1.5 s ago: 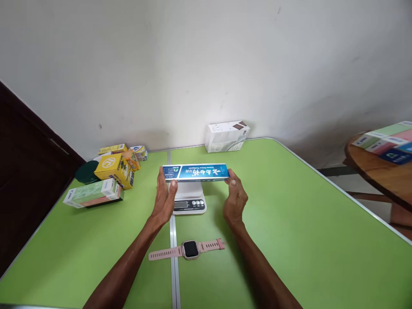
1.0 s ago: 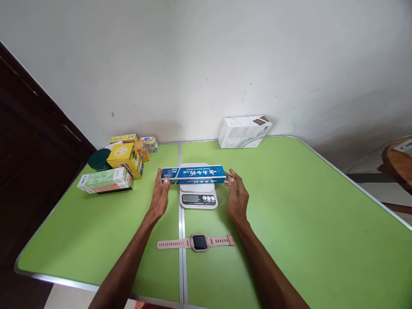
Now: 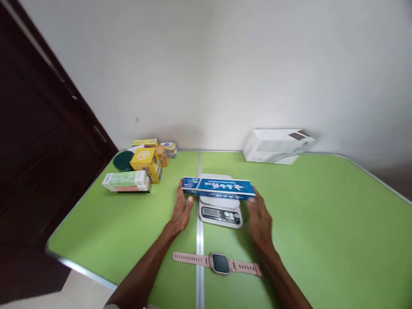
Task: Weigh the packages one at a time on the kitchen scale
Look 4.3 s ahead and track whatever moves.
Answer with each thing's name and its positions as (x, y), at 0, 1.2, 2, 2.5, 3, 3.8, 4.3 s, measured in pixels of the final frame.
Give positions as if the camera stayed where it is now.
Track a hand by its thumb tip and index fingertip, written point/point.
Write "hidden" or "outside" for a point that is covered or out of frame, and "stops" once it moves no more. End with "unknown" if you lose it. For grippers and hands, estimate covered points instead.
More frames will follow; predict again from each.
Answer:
blue toothpaste box: (218, 188) (120, 175) stops
white box with brown squares: (277, 146) (277, 146) (277, 146) (283, 152) (240, 162) (224, 175) (224, 175)
left hand: (190, 196)/(181, 180) (101, 180)/(87, 176) (263, 141)/(239, 139) (276, 148)/(252, 147) (227, 180)/(215, 161) (175, 181)/(177, 175) (181, 183)/(177, 173)
right hand: (252, 198)/(249, 187) (137, 191)/(151, 169) (329, 154)/(321, 150) (320, 162)/(303, 157) (271, 186)/(263, 169) unknown

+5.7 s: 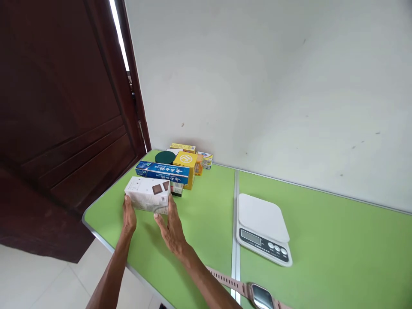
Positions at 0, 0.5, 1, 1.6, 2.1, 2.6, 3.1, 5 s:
blue toothpaste box: (162, 172) (162, 172) (165, 171) (201, 169) (255, 208) (344, 213) stops
left hand: (126, 195)/(131, 187) (113, 182)/(127, 177) (147, 157)/(143, 167) (176, 158)/(171, 157) (244, 197)/(228, 191) (218, 194)/(212, 188) (218, 194)/(213, 189) (313, 245)/(274, 200)
right hand: (155, 214)/(169, 192) (157, 219)/(164, 199) (182, 184)/(192, 172) (242, 192)/(246, 176) (322, 236)/(316, 224) (332, 245)/(327, 238) (336, 248)/(326, 237) unknown

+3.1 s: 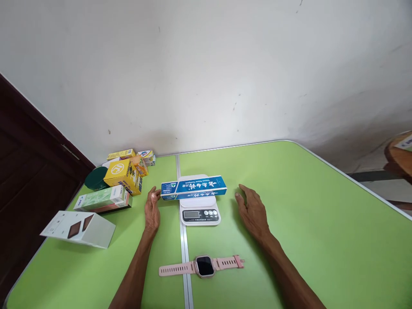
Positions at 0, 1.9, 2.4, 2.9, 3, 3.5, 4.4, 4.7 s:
white box with brown squares: (79, 229) (79, 229) (79, 229) (93, 244) (103, 238) (190, 175) (194, 178) (194, 178)
left hand: (152, 194)/(156, 187) (212, 207)/(189, 180) (26, 248)/(40, 234) (75, 283)/(75, 256) (85, 282)/(85, 251) (172, 200)/(166, 183) (159, 193)/(163, 186) (162, 194)/(161, 184)

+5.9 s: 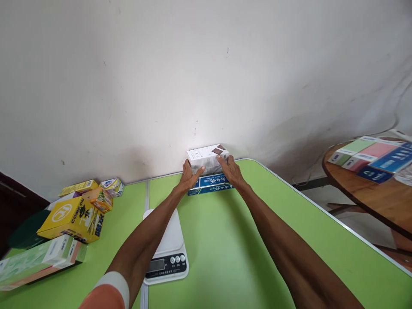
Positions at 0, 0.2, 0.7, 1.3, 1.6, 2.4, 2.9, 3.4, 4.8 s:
light green toothpaste box: (35, 261) (35, 261) (35, 261) (35, 261) (32, 264) (155, 218) (209, 175) stops
right hand: (217, 152)/(220, 159) (222, 159)/(230, 156) (226, 170)/(240, 171) (132, 236)/(141, 211) (25, 294)/(65, 242) (159, 245)/(174, 214) (196, 229)/(193, 217) (193, 233)/(189, 220) (221, 181)/(238, 172)

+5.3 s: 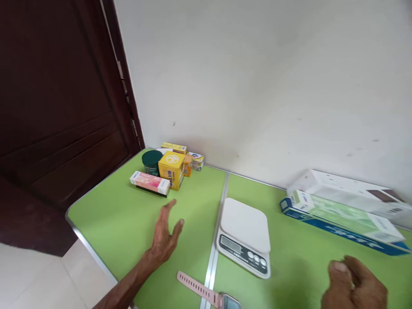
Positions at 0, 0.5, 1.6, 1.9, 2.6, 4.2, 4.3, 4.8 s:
pink toothpaste box: (150, 182) (149, 183) (239, 215) (352, 208) stops
black and silver R&O box: (151, 191) (151, 191) (151, 191) (151, 191) (151, 191) (151, 191) (151, 191) (167, 192)
left hand: (179, 219)/(174, 201) (134, 176)/(138, 179) (218, 215)/(213, 201) (209, 210)/(204, 197) (212, 214)/(199, 194) (288, 234)/(272, 203) (247, 226)/(236, 198) (151, 185)/(143, 180)
right hand: (334, 260)/(338, 244) (156, 196)/(167, 182) (282, 244)/(279, 226) (302, 252)/(285, 236) (299, 253)/(290, 237) (376, 253)/(386, 236) (331, 245)/(337, 227) (173, 200)/(184, 190)

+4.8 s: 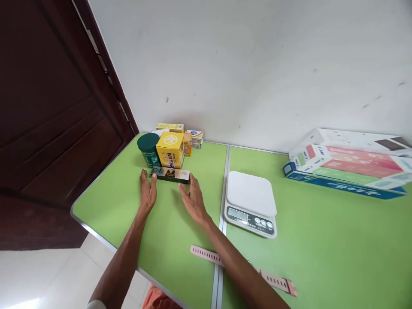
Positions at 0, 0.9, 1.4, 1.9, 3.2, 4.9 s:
black and silver R&O box: (171, 175) (245, 181) (369, 145) stops
yellow box with round white logo: (171, 149) (171, 149) (171, 149) (171, 149) (171, 149) (177, 166)
left hand: (153, 171)/(144, 167) (233, 190)/(218, 172) (211, 180)/(203, 170) (223, 191)/(211, 174) (321, 181)/(294, 153) (178, 184)/(174, 172)
right hand: (178, 182)/(187, 170) (285, 200)/(288, 185) (314, 211)/(303, 199) (296, 212)/(293, 194) outside (175, 183)/(190, 161)

